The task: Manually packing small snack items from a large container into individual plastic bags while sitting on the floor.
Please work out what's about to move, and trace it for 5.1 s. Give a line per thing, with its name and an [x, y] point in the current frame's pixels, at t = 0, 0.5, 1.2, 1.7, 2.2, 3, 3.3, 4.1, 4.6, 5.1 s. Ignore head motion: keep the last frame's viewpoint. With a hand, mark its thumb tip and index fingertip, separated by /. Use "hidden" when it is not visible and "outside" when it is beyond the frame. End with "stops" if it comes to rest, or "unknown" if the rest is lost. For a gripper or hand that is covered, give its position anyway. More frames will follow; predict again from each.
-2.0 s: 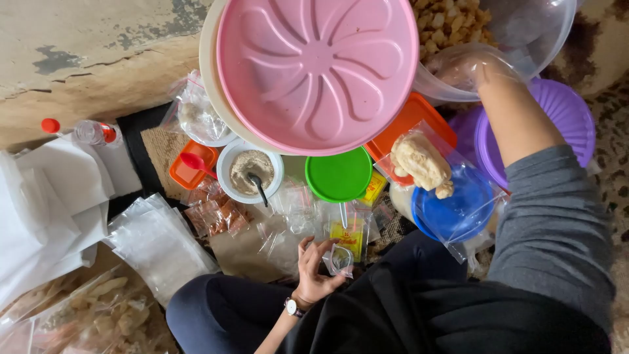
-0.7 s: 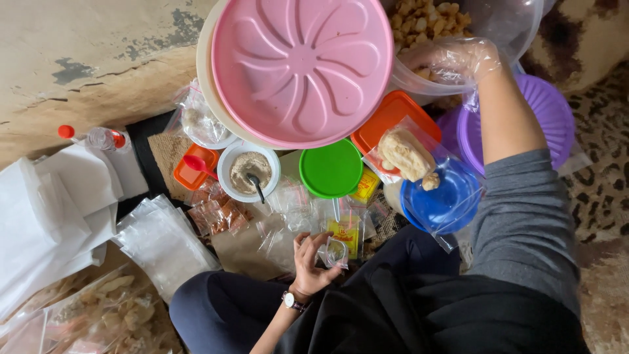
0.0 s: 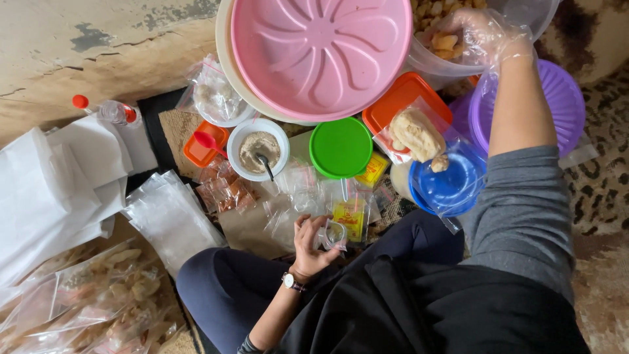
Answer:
small clear zip bag: [333, 236] [334, 237] [307, 281] [306, 281] [301, 277] [274, 273] [273, 273] [276, 265] [289, 265] [288, 263]
handful of golden snack pieces: [446, 45] [458, 33] [440, 112] [399, 148] [381, 148] hidden hidden hidden [353, 243] [348, 208]
left hand: [344, 240]/[330, 219] [346, 243]/[332, 220] [320, 285]/[303, 267] [323, 285]/[301, 266] [319, 282]/[297, 262] [289, 276]/[263, 263] [288, 276]/[263, 263] [291, 266]/[266, 256] [302, 267]/[279, 255] [301, 265]/[279, 253]
right hand: [442, 27]/[435, 32] [447, 16]/[441, 27] [442, 77]/[422, 81] [418, 114]/[395, 120] [381, 119]/[372, 125] [313, 176]/[321, 161] [315, 175]/[320, 175] [323, 219]/[322, 202] [364, 228]/[341, 224] [354, 184]/[337, 180]

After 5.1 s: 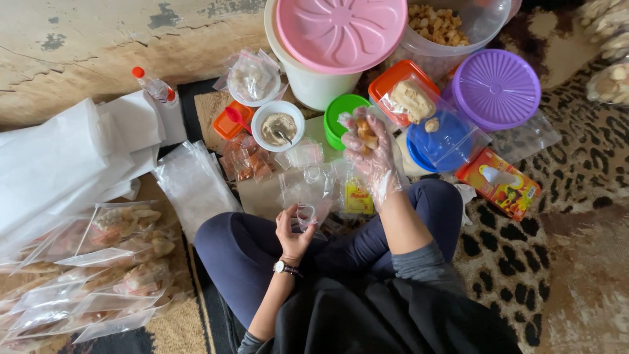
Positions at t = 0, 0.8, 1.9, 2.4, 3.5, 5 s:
pink round lid with swirl pattern: [341, 19] [351, 20] [454, 9] [453, 49] [453, 49] hidden
small clear zip bag: [306, 216] [305, 216] [308, 214] [316, 204] stops
handful of golden snack pieces: [366, 136] [391, 75] hidden [419, 138] [331, 199] [333, 205]
left hand: [316, 220]/[298, 206] [314, 218]/[298, 206] [318, 215]/[304, 203] [334, 209]/[314, 188] [333, 213]/[314, 193] [333, 211]/[305, 185]
right hand: [371, 116]/[359, 110] [384, 50]/[390, 56] [467, 36]/[461, 61] [410, 115]/[410, 121] [321, 209]/[317, 193] [343, 216]/[345, 207]

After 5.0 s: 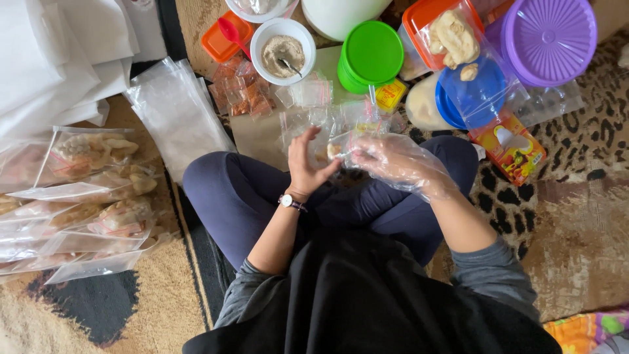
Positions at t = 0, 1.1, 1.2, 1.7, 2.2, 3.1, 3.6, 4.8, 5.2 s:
small clear zip bag: [329, 151] [340, 176] [344, 172] [341, 159] [342, 163] [342, 165] [339, 169] [344, 170] [340, 167]
handful of golden snack pieces: [346, 151] [340, 180] [338, 178] [334, 165] [333, 168] [337, 167] [337, 170] [341, 167] [335, 165]
left hand: [342, 158]/[314, 125] [338, 159]/[352, 156] [338, 158]/[350, 156] [326, 148]/[341, 146] [328, 151]/[343, 149] [320, 143]/[344, 145] [321, 147]/[345, 153] [350, 171]/[352, 154] [349, 174]/[347, 155]
right hand: [357, 164]/[358, 155] [360, 197]/[365, 190] [364, 185]/[366, 175] [373, 158]/[375, 141] [363, 166]/[369, 149] [370, 160]/[359, 147] [355, 184]/[354, 151] [367, 164]/[355, 154] [351, 174]/[352, 156]

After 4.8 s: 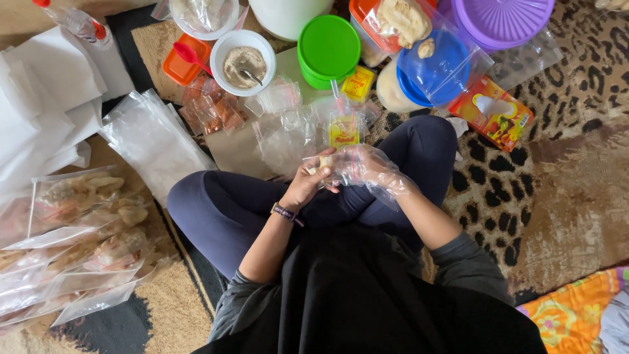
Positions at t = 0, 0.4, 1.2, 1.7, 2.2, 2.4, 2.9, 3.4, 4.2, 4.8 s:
small clear zip bag: [324, 168] [322, 165] [334, 168] [328, 169] [320, 162] [317, 154] [314, 152] [309, 151] [378, 145] [378, 166]
handful of golden snack pieces: [320, 165] [318, 164] hidden hidden [311, 166] [311, 162] [304, 157] [301, 155] [366, 152] [369, 175]
left hand: [331, 168]/[332, 150] [333, 171]/[329, 152] [346, 186]/[327, 152] [333, 184]/[318, 159] [328, 182]/[309, 148] [310, 171]/[303, 145] [315, 163]/[308, 151] [312, 162]/[305, 150] [275, 148]/[272, 143] [380, 183]/[376, 169]
right hand: [342, 158]/[332, 150] [335, 170]/[333, 151] [335, 171]/[334, 159] [332, 179]/[337, 161] [337, 169]/[343, 162] [330, 161]/[338, 155] [340, 157]/[340, 144] [341, 144]/[335, 140] [397, 155]/[400, 149] [392, 168]/[403, 155]

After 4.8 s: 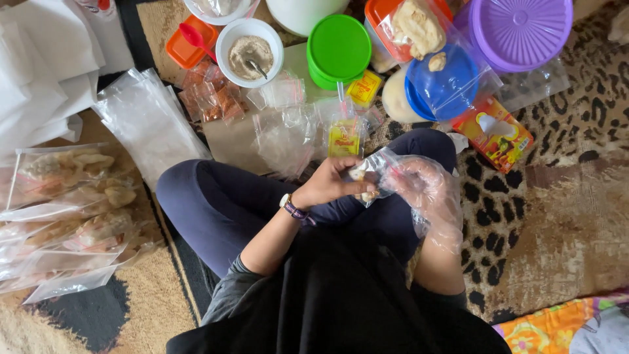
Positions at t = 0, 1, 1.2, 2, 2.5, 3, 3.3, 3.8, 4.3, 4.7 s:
small clear zip bag: [374, 175] [321, 141] [327, 149] [326, 171] [327, 170] [325, 177] [323, 178] [323, 175] [326, 175] [330, 177]
handful of golden snack pieces: [365, 183] [318, 158] [318, 162] [325, 182] [325, 175] [323, 185] [323, 186] [323, 180] hidden hidden
left hand: [374, 192]/[372, 177] [330, 164]/[319, 142] [332, 172]/[320, 149] [310, 160]/[311, 158] [305, 166]/[305, 162] [305, 170]/[306, 167] [304, 171]/[304, 168] [305, 172]/[306, 171] [313, 172]/[313, 170] [323, 178]/[322, 175]
right hand: [389, 179]/[400, 168] [340, 164]/[341, 150] [337, 160]/[346, 155] [344, 158]/[349, 154] [348, 156]/[353, 156] [340, 161]/[349, 155] [336, 162]/[340, 158] [333, 167]/[344, 168] [323, 175]/[327, 176] [329, 178]/[333, 178]

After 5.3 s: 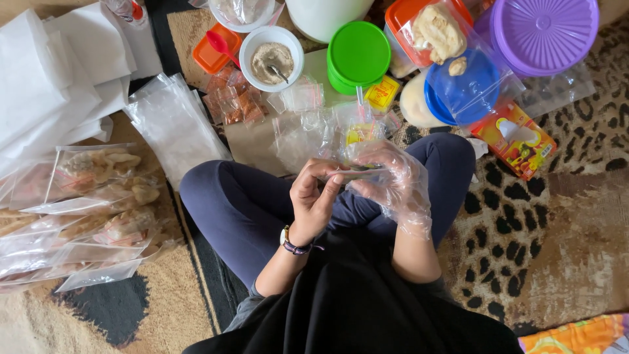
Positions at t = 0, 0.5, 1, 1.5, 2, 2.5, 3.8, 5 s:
small clear zip bag: [355, 175] [348, 181] [353, 181] [356, 177] [353, 175] [332, 192] [353, 143] hidden
handful of golden snack pieces: hidden hidden hidden hidden hidden [329, 200] [349, 147] hidden
left hand: [340, 174]/[340, 173] [351, 180]/[348, 178] [351, 181]/[348, 182] [353, 181]/[351, 182] [341, 174]/[342, 177] [321, 182]/[317, 181] [296, 158]/[280, 134] [304, 154]/[303, 130]
right hand: [346, 181]/[356, 166] [353, 180]/[356, 179] [354, 180]/[365, 180] [355, 176]/[360, 168] [370, 175]/[378, 174] [333, 183]/[336, 181] [360, 134]/[363, 132] [330, 149]/[328, 124]

